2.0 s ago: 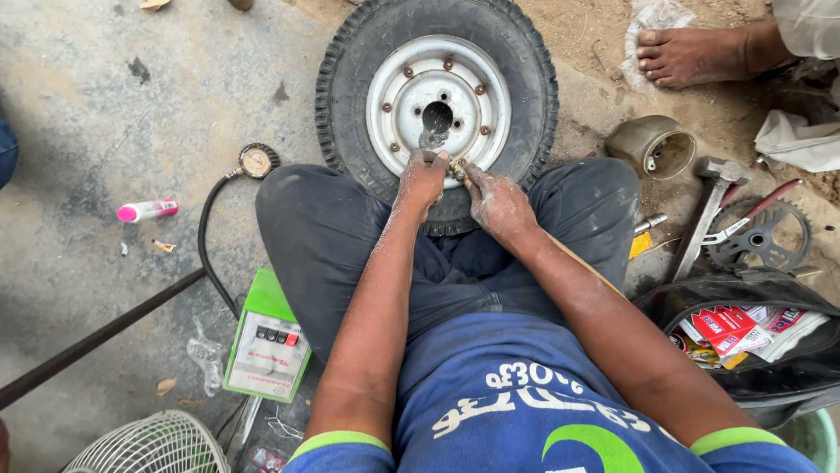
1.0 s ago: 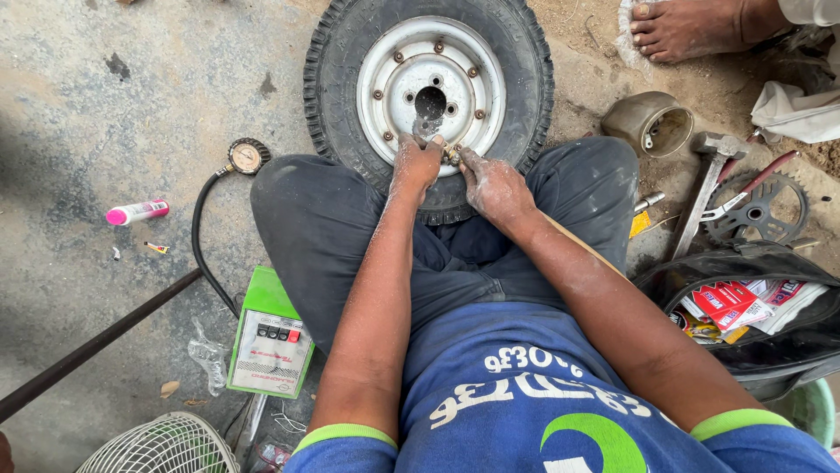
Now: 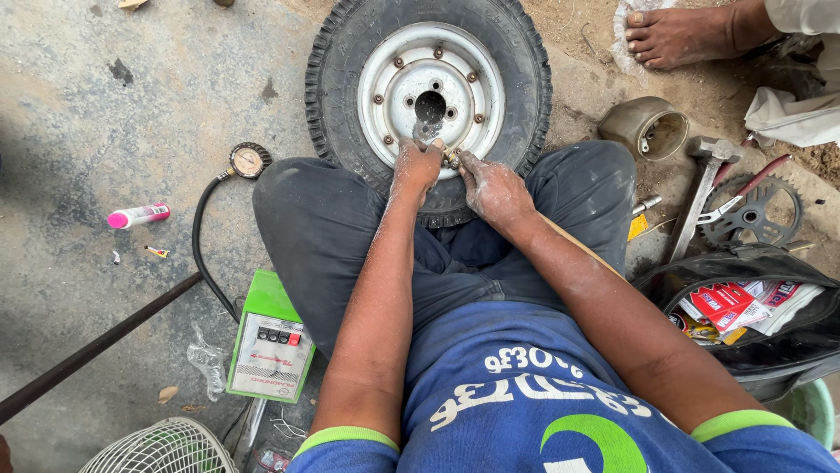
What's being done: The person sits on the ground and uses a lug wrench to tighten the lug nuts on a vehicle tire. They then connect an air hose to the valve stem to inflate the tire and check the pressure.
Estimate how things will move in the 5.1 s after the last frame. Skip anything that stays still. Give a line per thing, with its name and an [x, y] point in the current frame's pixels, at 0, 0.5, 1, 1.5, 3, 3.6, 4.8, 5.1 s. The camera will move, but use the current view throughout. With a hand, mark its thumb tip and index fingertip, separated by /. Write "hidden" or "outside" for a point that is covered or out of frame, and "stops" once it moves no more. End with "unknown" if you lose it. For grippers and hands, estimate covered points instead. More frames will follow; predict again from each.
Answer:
yellow air hose with brass chuck: [575, 242] [573, 243] [573, 241] [575, 241] [572, 240] [571, 238] [564, 227] [565, 228]

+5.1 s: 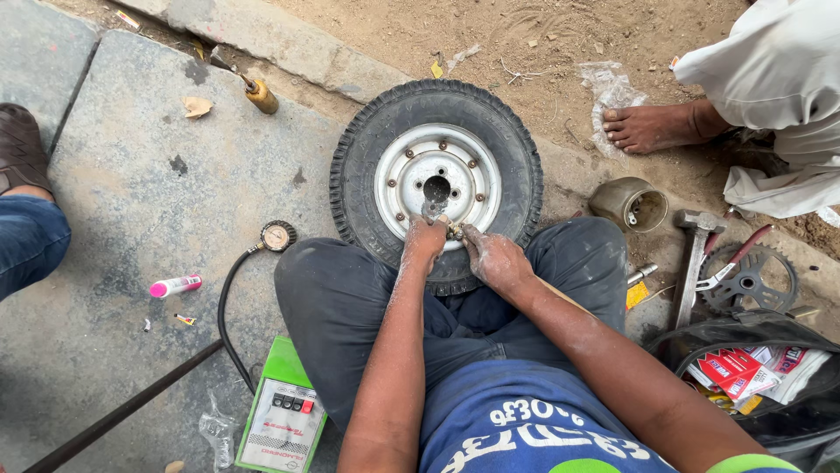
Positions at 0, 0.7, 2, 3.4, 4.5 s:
yellow air hose with brass chuck: [562, 294] [571, 300] outside outside outside
left hand: [443, 222]/[429, 225] [447, 223]/[433, 221] [450, 205]/[447, 190] [430, 223]/[431, 215] [451, 227]/[453, 217]
right hand: [466, 243]/[465, 230] [473, 242]/[470, 225] [679, 311]/[693, 304] [553, 328]/[556, 320] [554, 315]/[559, 302]

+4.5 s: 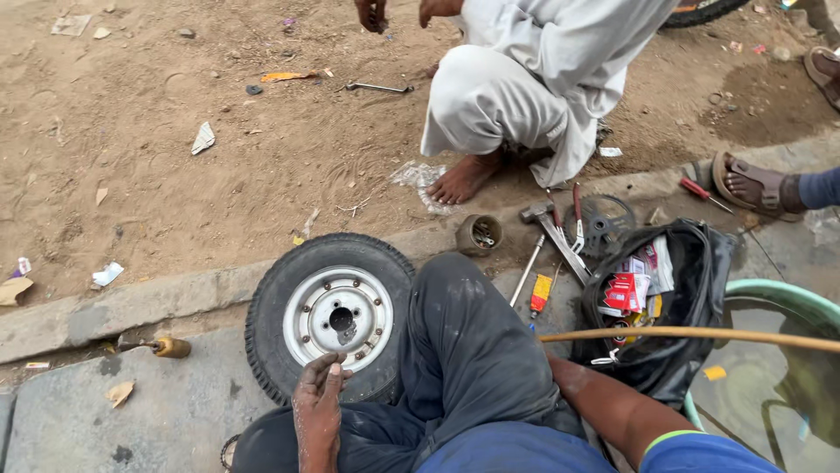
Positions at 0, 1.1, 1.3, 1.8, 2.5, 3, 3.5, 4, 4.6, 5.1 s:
L-shaped steel lug wrench: hidden [505, 247] [392, 271] [323, 270] [385, 279] [352, 318] [367, 263] [321, 342] [331, 360] [312, 380]
left hand: [334, 364]/[335, 354] [307, 357]/[310, 349] [302, 358]/[307, 350] [316, 344]/[299, 332] [350, 279]/[344, 266] [401, 292]/[397, 264] [357, 250]/[344, 231] [294, 325]/[296, 329] [292, 346]/[292, 339] [293, 330]/[296, 324]
right hand: [496, 364]/[496, 349] [537, 258]/[548, 239] [406, 274]/[412, 252] [314, 285]/[318, 269] [413, 281]/[434, 283] [380, 290]/[392, 287] [389, 282]/[390, 262] [341, 351]/[343, 325] [370, 364]/[403, 359] [290, 399]/[305, 427]

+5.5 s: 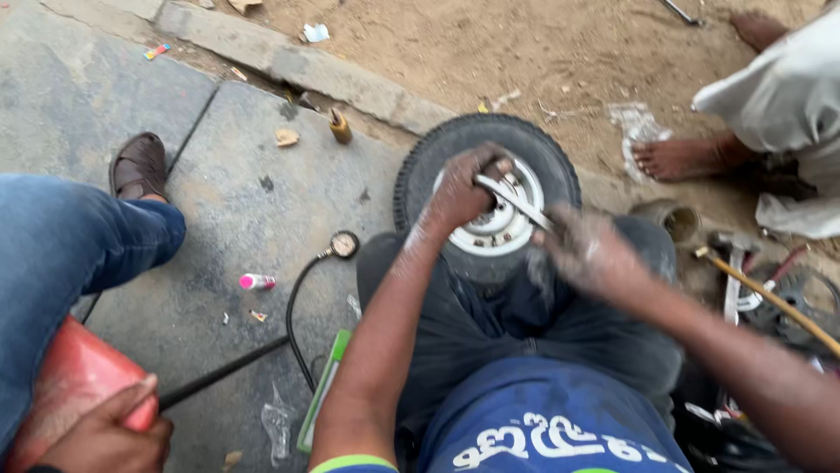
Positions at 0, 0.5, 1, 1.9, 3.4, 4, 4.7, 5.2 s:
L-shaped steel lug wrench: [509, 198] [519, 195] [496, 256] [527, 183] [588, 169] [606, 207] [617, 219] [598, 242]
left hand: [504, 167]/[503, 161] [503, 199]/[504, 177] [487, 222]/[494, 215] [507, 164]/[516, 156] [577, 146]/[575, 153] [598, 183]/[592, 190] [606, 204]/[604, 195] [577, 243]/[576, 238]
right hand: [530, 234]/[539, 212] [534, 213]/[547, 199] [511, 288]/[543, 309] [554, 217]/[557, 191] [614, 175]/[636, 183] [636, 225]/[653, 223] [639, 246]/[663, 259] [620, 255]/[651, 248]

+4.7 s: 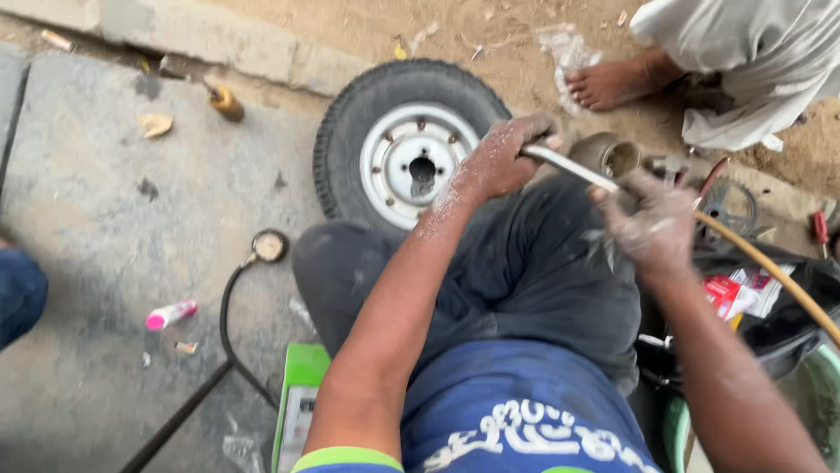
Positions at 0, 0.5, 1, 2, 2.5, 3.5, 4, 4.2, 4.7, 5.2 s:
L-shaped steel lug wrench: [567, 164] [549, 194] [538, 217] [546, 214] [502, 190] [519, 199] [457, 149] [456, 141] [455, 145] [465, 206]
left hand: [555, 150]/[551, 137] [527, 200]/[525, 193] [515, 194]/[512, 188] [536, 193]/[536, 189] [496, 215]/[488, 204] [492, 193]/[497, 185] [434, 167]/[432, 141] [430, 159]/[434, 134] [438, 173]/[438, 143] [444, 196]/[441, 182]
right hand: [592, 193]/[616, 201] [574, 206]/[603, 190] [570, 256]/[582, 262] [568, 260]/[583, 238] [518, 163]/[534, 146] [533, 221]/[563, 205] [468, 132]/[502, 114] [467, 123]/[508, 108] [452, 120]/[475, 101] [495, 203]/[518, 179]

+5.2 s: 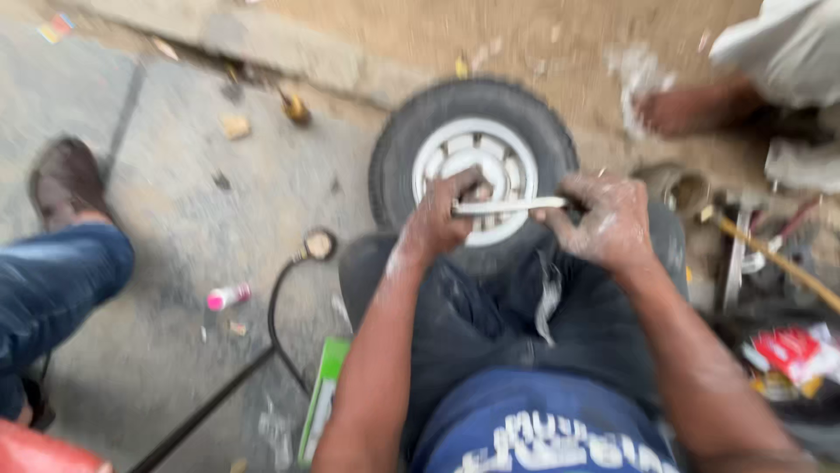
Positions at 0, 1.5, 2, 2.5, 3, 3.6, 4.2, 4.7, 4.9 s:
L-shaped steel lug wrench: [505, 206] [498, 154] [511, 149] [520, 81] [504, 123] [520, 119] [550, 139] [525, 149] [520, 147]
left hand: [486, 193]/[485, 180] [482, 130]/[480, 131] [478, 130]/[482, 113] [494, 84]/[491, 85] [498, 91]/[486, 104] [506, 85]/[498, 92] [549, 93]/[537, 110] [549, 98]/[545, 97] [553, 106]/[540, 112]
right hand: [537, 206]/[563, 186] [532, 160]/[558, 148] [532, 175]/[558, 171] [546, 74]/[583, 76] [530, 167]/[559, 182] [539, 155]/[565, 160] [562, 185]/[571, 191] [497, 183]/[501, 222] [491, 181]/[491, 220]

